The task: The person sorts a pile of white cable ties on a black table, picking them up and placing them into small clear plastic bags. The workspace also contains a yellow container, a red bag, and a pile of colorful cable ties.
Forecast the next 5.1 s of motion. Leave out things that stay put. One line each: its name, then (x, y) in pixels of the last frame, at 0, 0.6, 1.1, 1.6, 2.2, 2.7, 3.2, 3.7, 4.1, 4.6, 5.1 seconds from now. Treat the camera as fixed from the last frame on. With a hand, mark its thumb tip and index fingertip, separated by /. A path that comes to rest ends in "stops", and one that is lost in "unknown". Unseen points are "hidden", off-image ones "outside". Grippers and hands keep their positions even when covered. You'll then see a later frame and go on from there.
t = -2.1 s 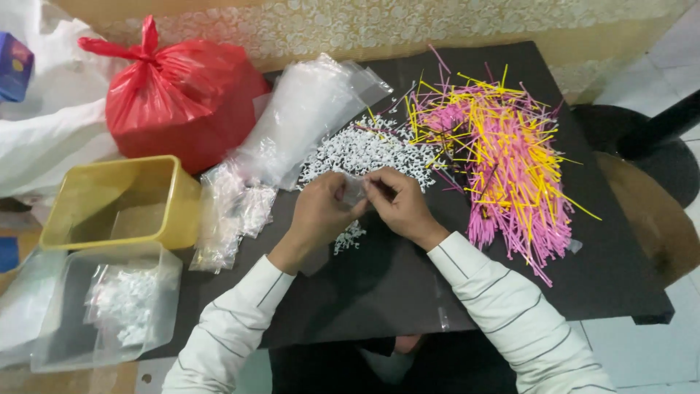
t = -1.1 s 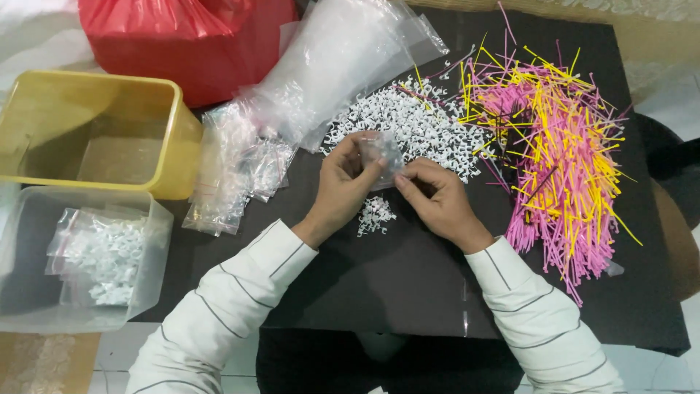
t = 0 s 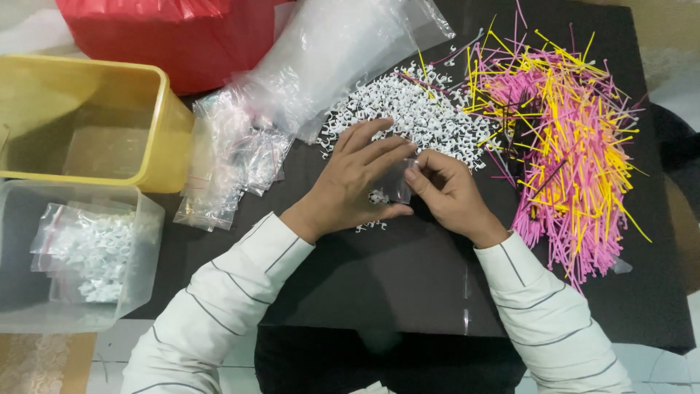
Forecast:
small clear plastic bag: (394, 183) (390, 178) (390, 177) (389, 173) (394, 181) (387, 176) (363, 149) (366, 163) (359, 167) (370, 176) (367, 175)
left hand: (412, 213)/(416, 147) (412, 209)/(406, 147) (409, 202)/(405, 147) (414, 201)/(399, 142) (414, 208)/(406, 163) (406, 189)/(399, 161) (381, 159)/(369, 127) (377, 182)/(375, 145) (374, 185)/(373, 147) (387, 197)/(379, 161) (387, 191)/(374, 156)
right hand: (406, 168)/(411, 183) (408, 169)/(405, 182) (403, 168)/(405, 183) (409, 163)/(403, 177) (398, 181)/(400, 180) (405, 167)/(406, 159) (359, 235)/(354, 202) (377, 221)/(367, 219) (380, 207)/(372, 203) (401, 169)/(400, 150) (387, 170)/(377, 153)

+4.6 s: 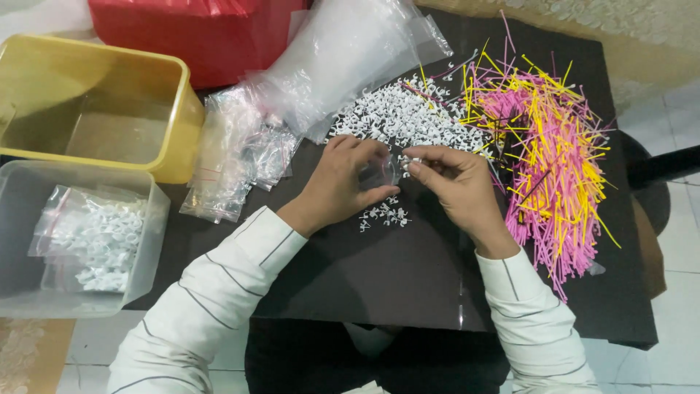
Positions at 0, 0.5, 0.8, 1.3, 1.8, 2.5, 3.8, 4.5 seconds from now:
small clear plastic bag: (378, 173) (377, 171) (368, 161) (366, 161) (370, 171) (370, 182) (362, 171) (363, 176)
small bunch of white plastic clips: (384, 214) (384, 214) (384, 214) (378, 213) (370, 211) (373, 236) stops
left hand: (393, 193)/(388, 159) (395, 187)/(384, 153) (386, 178)/(379, 145) (382, 176)/(376, 141) (382, 189)/(381, 153) (380, 201)/(380, 166) (373, 189)/(373, 158) (375, 194)/(377, 160)
right hand: (409, 166)/(409, 149) (399, 165)/(391, 148) (414, 173)/(410, 158) (365, 203)/(370, 199) (395, 230)/(366, 208) (401, 192)/(398, 180) (411, 234)/(416, 202) (387, 221)/(369, 212)

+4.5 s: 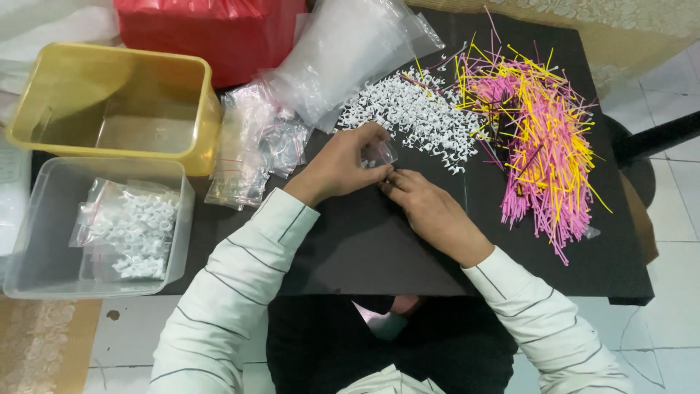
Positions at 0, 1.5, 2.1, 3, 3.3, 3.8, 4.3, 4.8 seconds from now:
small bunch of white plastic clips: (399, 192) (399, 192) (393, 182) (384, 166) (376, 162) (375, 168) (377, 167) (380, 164)
right hand: (400, 196)/(382, 190) (422, 159)/(414, 144) (403, 190)/(397, 189) (415, 151)/(411, 140) (400, 179)/(400, 169) (402, 185)/(400, 174) (406, 173)/(404, 169) (414, 176)/(406, 162)

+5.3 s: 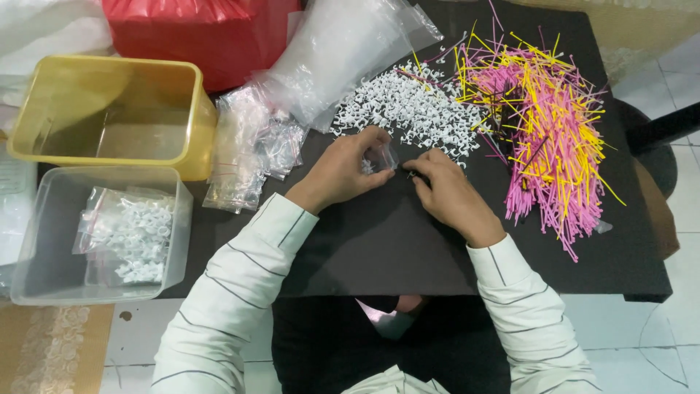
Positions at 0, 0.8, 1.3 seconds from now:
small clear plastic bag: (377, 159) (382, 163) (385, 177)
small bunch of white plastic clips: (369, 165) (373, 169) (383, 195)
left hand: (389, 174)/(388, 140) (392, 180)/(392, 146) (403, 177)/(399, 154)
right hand: (416, 177)/(405, 166) (417, 155)/(412, 153) (403, 162)/(399, 160)

